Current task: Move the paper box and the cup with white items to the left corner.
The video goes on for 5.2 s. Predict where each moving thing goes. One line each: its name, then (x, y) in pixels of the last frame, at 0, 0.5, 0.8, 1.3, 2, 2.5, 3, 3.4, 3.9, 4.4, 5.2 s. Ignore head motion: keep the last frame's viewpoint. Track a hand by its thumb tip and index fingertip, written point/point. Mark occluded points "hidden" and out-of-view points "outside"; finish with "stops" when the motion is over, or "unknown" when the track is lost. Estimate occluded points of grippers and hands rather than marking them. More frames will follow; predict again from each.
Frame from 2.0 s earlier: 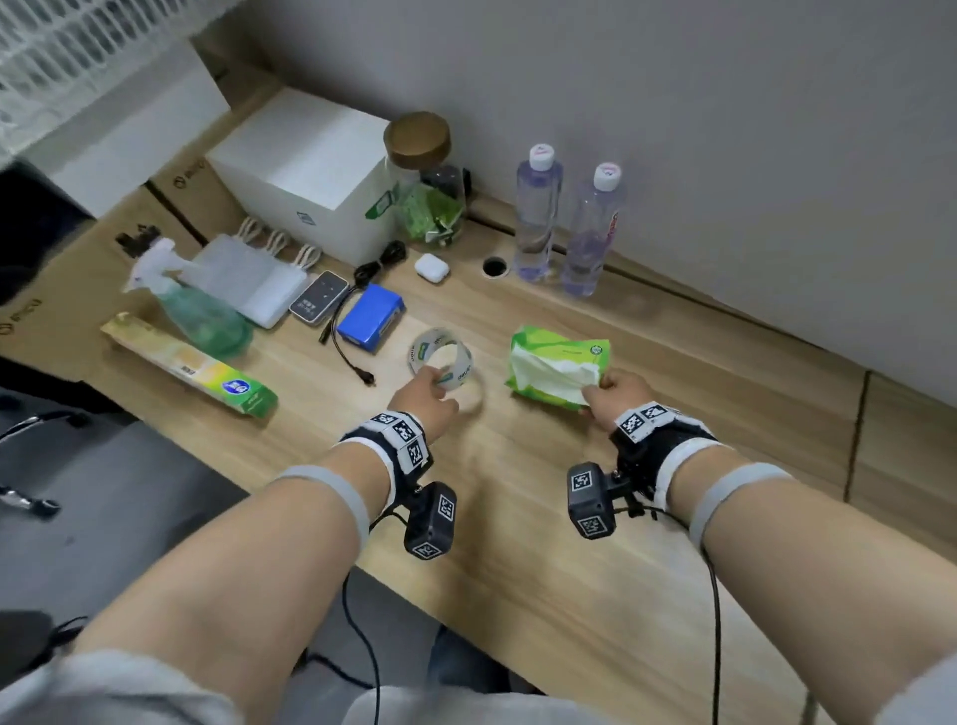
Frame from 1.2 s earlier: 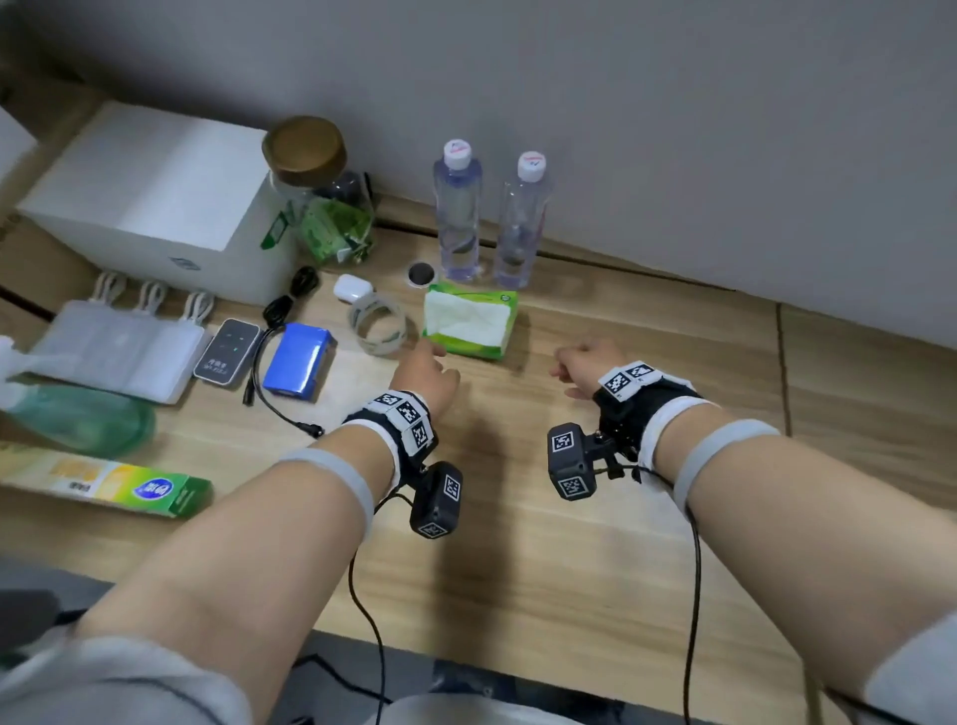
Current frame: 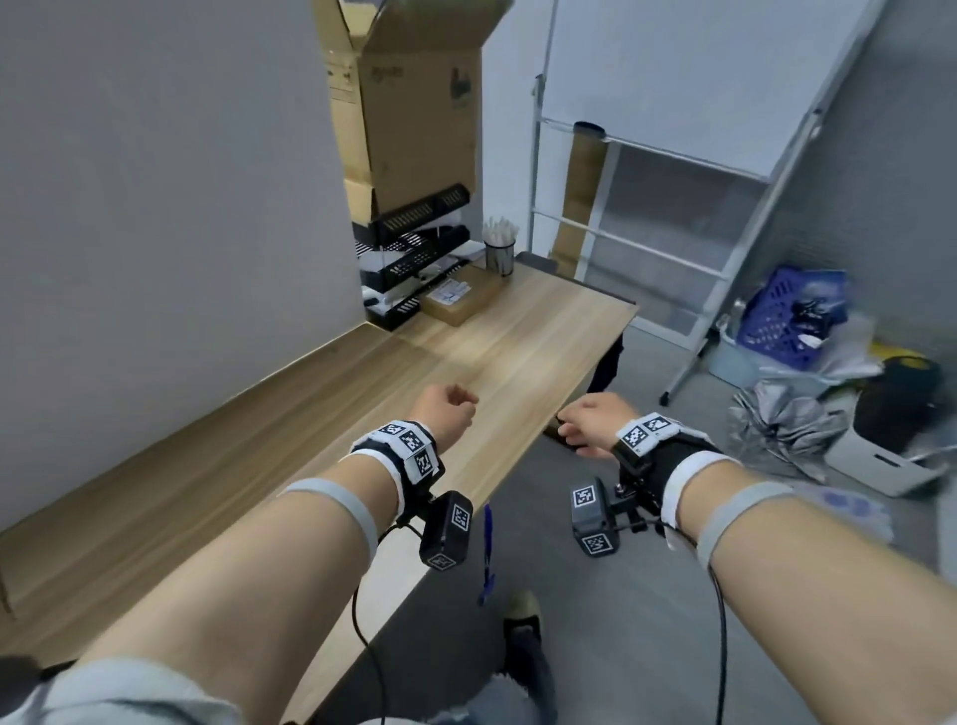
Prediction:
small brown cardboard box with label: (459, 293) (459, 293) (459, 293) (459, 293) (455, 305) (382, 398) (181, 723) outside outside outside outside
black mesh cup of white wrapped straws: (499, 250) (499, 250) (499, 250) (499, 250) (480, 261) (412, 317) (266, 496) outside outside outside outside
left hand: (466, 406)/(478, 407) (510, 311)/(518, 307) (482, 305)/(486, 302) (466, 300)/(439, 318) (444, 307)/(434, 322) (372, 415)/(376, 451) outside outside unknown
right hand: (568, 415)/(558, 423) (586, 307)/(585, 308) (558, 286)/(563, 280) (505, 254)/(516, 245) (483, 273)/(478, 270) (423, 333)/(406, 324) (285, 532)/(251, 504) outside outside outside outside

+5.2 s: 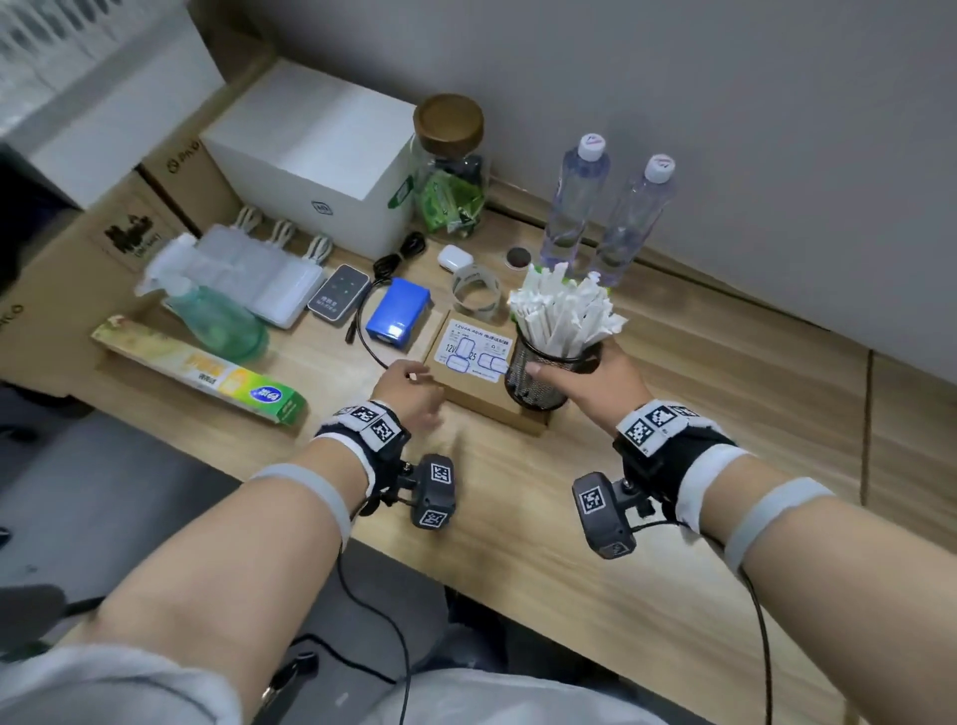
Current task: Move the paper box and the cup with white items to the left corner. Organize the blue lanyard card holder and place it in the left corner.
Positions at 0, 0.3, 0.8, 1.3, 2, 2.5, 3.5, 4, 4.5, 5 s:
black mesh cup of white wrapped straws: (555, 341) (396, 361) (318, 327) (292, 335) hidden hidden hidden hidden hidden hidden
left hand: (444, 394)/(428, 369) (433, 411)/(406, 366) (366, 360)/(318, 348) (339, 361)/(309, 382) (923, 589)/(916, 587) outside outside outside outside outside
right hand: (529, 366)/(563, 334) (386, 406)/(402, 362) (447, 391)/(447, 374) (472, 393)/(467, 377) outside outside outside outside outside outside

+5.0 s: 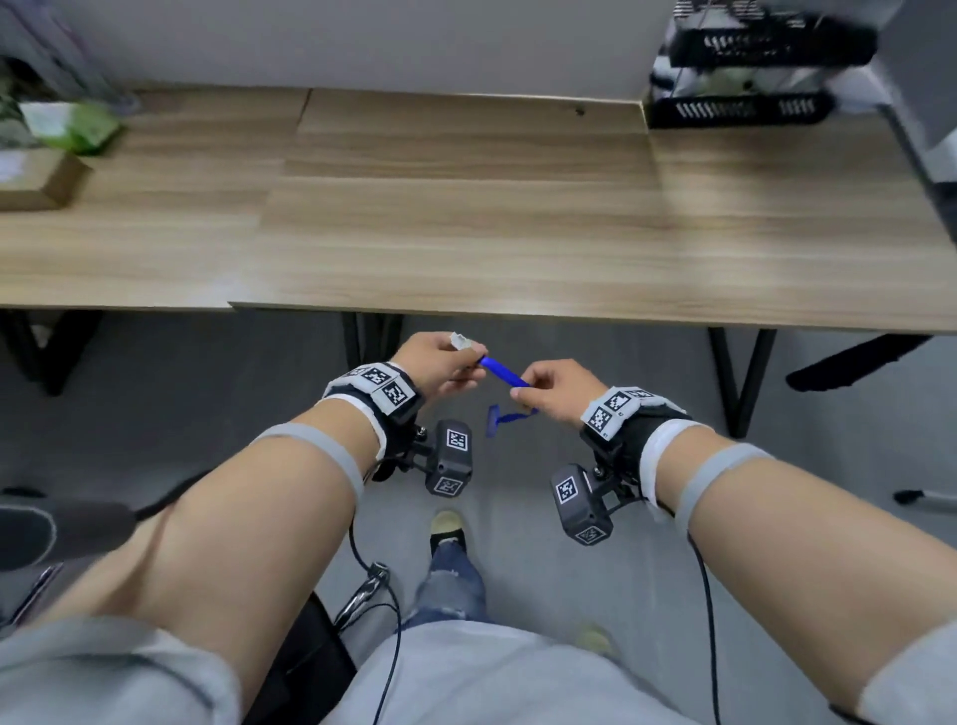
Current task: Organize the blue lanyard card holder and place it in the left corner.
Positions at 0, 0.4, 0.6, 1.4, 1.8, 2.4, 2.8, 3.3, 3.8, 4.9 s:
blue lanyard card holder: (505, 392) (793, 569) outside (900, 690) (583, 430) (483, 247) (407, 138) (278, 227) outside outside
left hand: (481, 351)/(484, 354) (697, 425)/(683, 425) (823, 477)/(840, 463) outside/(869, 389) (608, 424)/(643, 404) (503, 262)/(515, 228) (413, 157)/(410, 138) (254, 279)/(281, 258) outside outside
right hand: (513, 393)/(522, 404) (768, 486)/(781, 508) (919, 505)/(920, 528) outside (819, 137)/(813, 152) (515, 246)/(494, 248) (430, 181)/(434, 195) (252, 158)/(264, 175) (28, 207)/(60, 238) outside

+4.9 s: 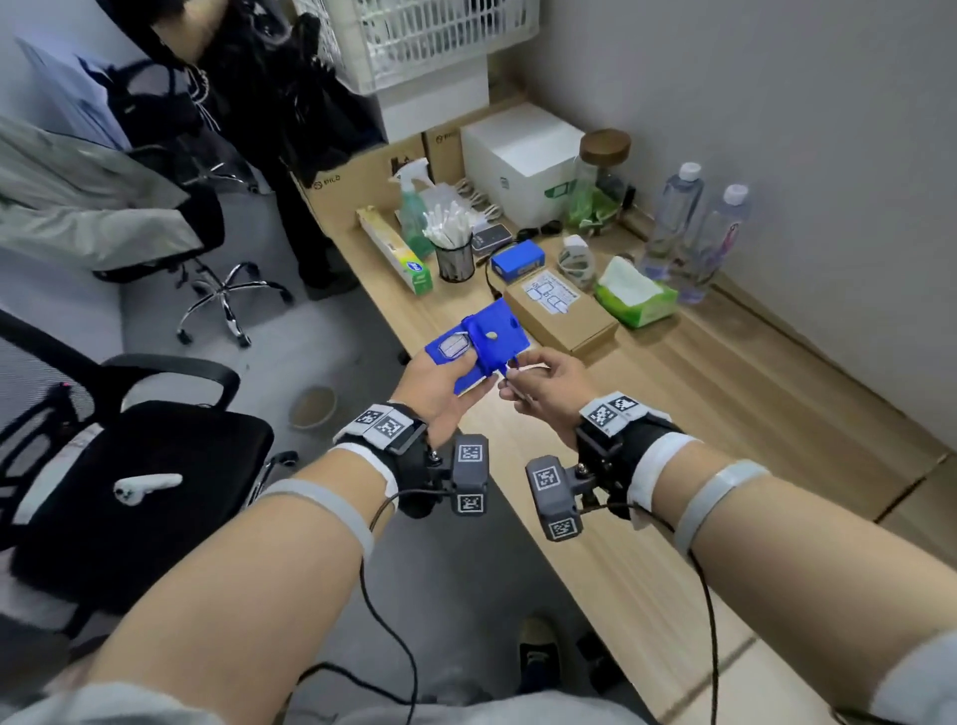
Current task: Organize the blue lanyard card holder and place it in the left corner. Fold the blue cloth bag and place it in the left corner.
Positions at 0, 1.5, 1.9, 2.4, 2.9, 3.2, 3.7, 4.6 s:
blue lanyard card holder: (480, 342) (472, 310) stops
left hand: (475, 355)/(480, 336) (456, 316)/(455, 321) (591, 362)/(596, 361) outside unknown
right hand: (509, 374)/(515, 367) (507, 325)/(521, 324) (640, 390)/(653, 391) outside unknown

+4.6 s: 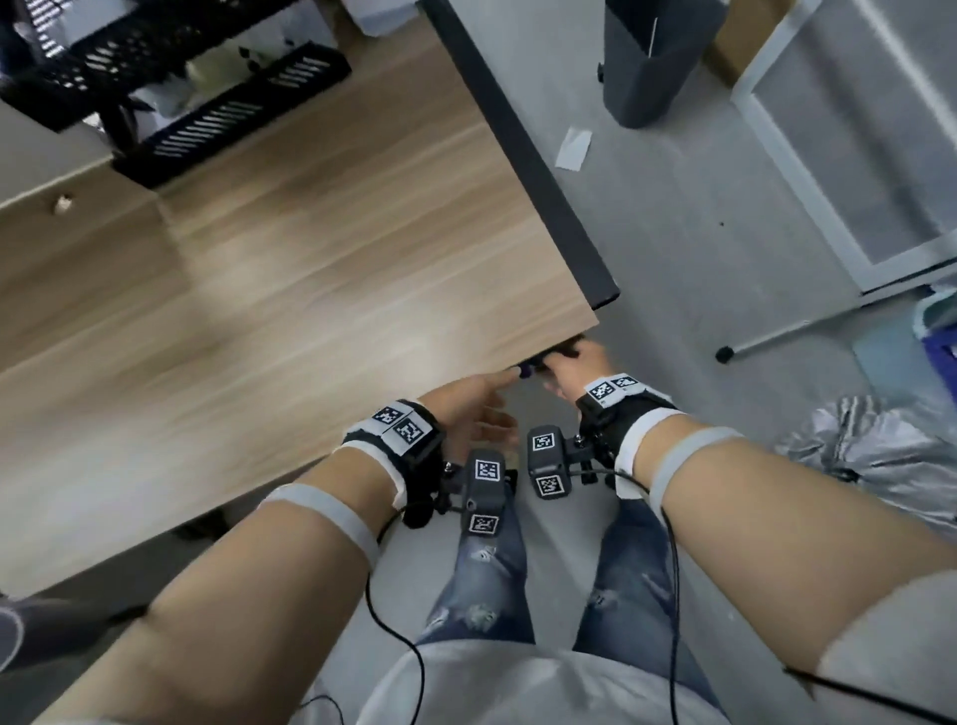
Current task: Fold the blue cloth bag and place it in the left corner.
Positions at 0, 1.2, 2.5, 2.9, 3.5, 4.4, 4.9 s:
dark blue cloth bag: (547, 357) (632, 343) (241, 417) (107, 454) (69, 435) (128, 445) (127, 446)
left hand: (524, 374)/(519, 410) (690, 316)/(679, 333) (204, 547)/(195, 489) (52, 594)/(66, 602) outside outside outside
right hand: (539, 362)/(539, 359) (679, 326)/(680, 319) outside outside outside outside outside

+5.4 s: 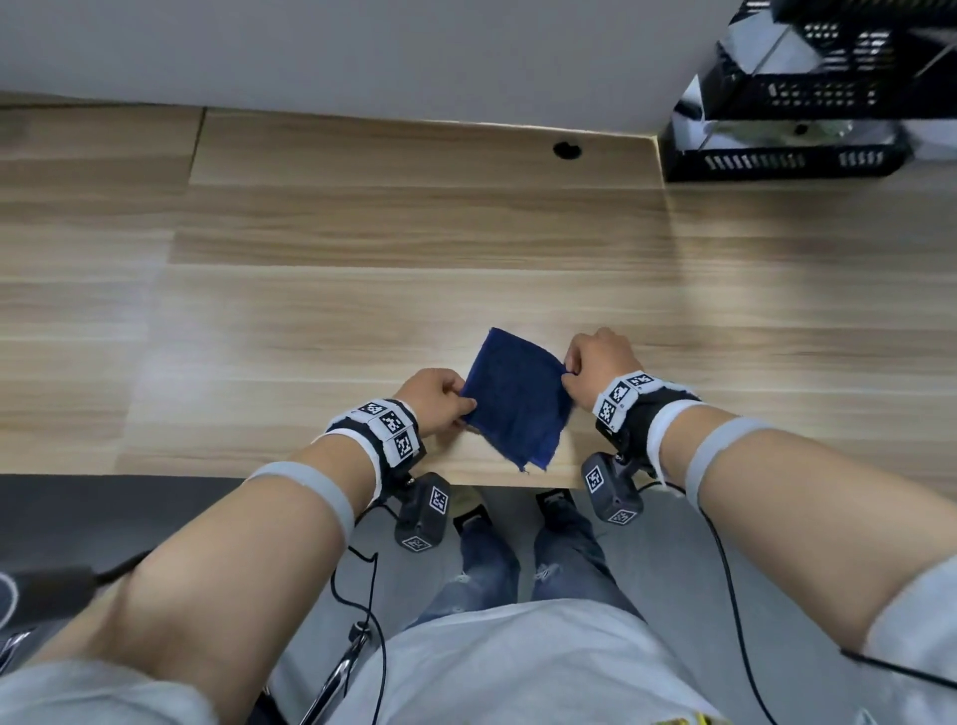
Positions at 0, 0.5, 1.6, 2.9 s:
dark blue cloth bag: (517, 396) (484, 412) (197, 391) outside
left hand: (470, 403)/(468, 405) (452, 375)/(456, 397) (173, 379)/(145, 368) outside
right hand: (571, 379)/(572, 372) (518, 459)/(514, 454) (182, 353)/(175, 350) outside

